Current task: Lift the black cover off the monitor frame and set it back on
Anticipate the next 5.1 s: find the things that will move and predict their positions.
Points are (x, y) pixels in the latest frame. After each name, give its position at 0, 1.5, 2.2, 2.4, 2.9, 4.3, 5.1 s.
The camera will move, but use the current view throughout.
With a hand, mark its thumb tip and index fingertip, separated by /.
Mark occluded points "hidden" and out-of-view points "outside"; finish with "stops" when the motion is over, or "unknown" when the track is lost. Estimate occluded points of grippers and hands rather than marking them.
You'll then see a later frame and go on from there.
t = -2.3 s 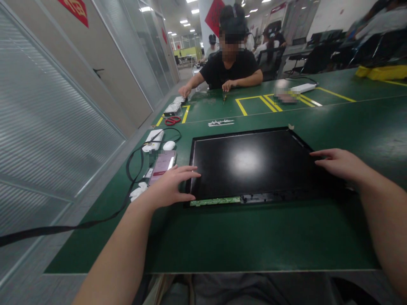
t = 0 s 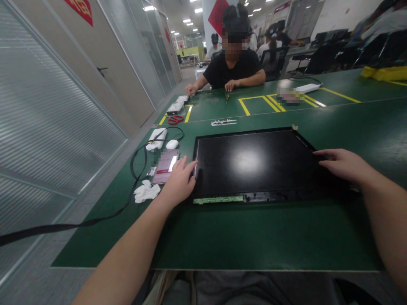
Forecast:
flat black monitor cover panel: (258, 161) (254, 159) (255, 160) (254, 159) (254, 155) (352, 119) (359, 134)
left hand: (192, 176)/(198, 163) (197, 166)/(191, 157) (205, 174)/(200, 163) (205, 173)/(199, 162) (204, 169)/(196, 154) (199, 177)/(204, 166) (200, 178)/(206, 169)
right hand: (319, 162)/(312, 156) (318, 161)/(312, 157) (317, 159)/(313, 156) (316, 159)/(312, 156) (316, 153)/(315, 152) (399, 129)/(382, 119) (375, 146)/(369, 138)

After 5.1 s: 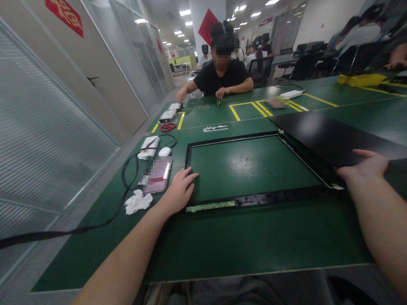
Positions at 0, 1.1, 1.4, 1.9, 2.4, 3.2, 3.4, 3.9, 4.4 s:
flat black monitor cover panel: (337, 136) (339, 131) (312, 126) (265, 147) (237, 155) (239, 160) (240, 161) (241, 162) (242, 164)
left hand: (193, 185)/(199, 176) (193, 185)/(196, 173) (190, 173)/(186, 160) (184, 174)/(189, 160) (175, 172)/(177, 155) (183, 179)/(177, 162) (184, 180)/(178, 163) (186, 181)/(180, 164) (187, 181)/(183, 166)
right hand: (351, 147)/(346, 139) (363, 142)/(372, 138) (373, 135)/(366, 130) (346, 133)/(325, 123) (322, 143)/(310, 140) (320, 140)/(306, 145) stops

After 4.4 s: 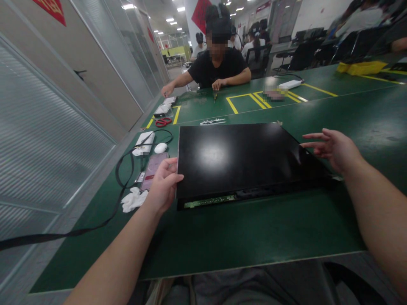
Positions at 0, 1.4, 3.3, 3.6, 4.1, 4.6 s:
left hand: (185, 177)/(179, 162) (187, 177)/(183, 163) (191, 178)/(187, 164) (192, 178)/(188, 164) (190, 175)/(188, 162) (192, 181)/(190, 170)
right hand: (319, 131)/(304, 139) (311, 135)/(299, 143) (301, 152)/(296, 145) (303, 154)/(296, 149) stops

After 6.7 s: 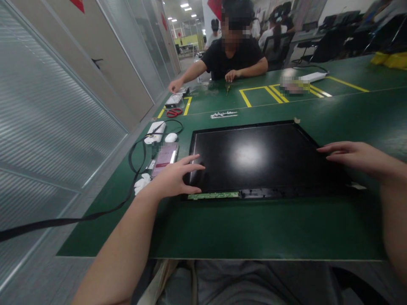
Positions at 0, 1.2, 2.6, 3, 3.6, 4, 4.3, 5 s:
left hand: (199, 191)/(204, 170) (192, 169)/(196, 160) (192, 169)/(194, 162) (190, 168)/(190, 155) (191, 163)/(190, 153) (190, 162)/(186, 153) (189, 161)/(184, 152) (193, 155)/(188, 148)

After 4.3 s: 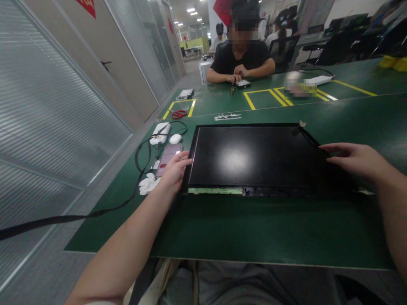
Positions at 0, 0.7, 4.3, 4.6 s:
flat black monitor cover panel: (259, 155) (257, 154) (298, 142) (325, 136)
left hand: (193, 162)/(189, 153) (197, 156)/(192, 149) (192, 152)/(207, 150) (181, 146)/(204, 149)

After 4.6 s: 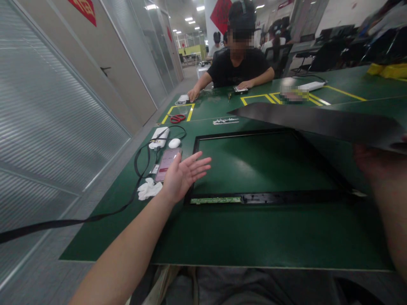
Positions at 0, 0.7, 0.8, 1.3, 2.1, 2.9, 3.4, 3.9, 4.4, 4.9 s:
flat black monitor cover panel: (320, 140) (362, 129) (362, 129) (358, 133) (356, 132) (351, 129) (316, 137) (278, 146) (248, 152) (247, 154)
left hand: (181, 151)/(204, 153) (202, 167)/(212, 162) (213, 184)/(220, 171) (223, 208)/(235, 197) (223, 207)/(235, 198) (222, 195)/(228, 184) (189, 156)/(187, 152) (188, 160)/(196, 148) (181, 158)/(186, 142) (184, 158)/(189, 142)

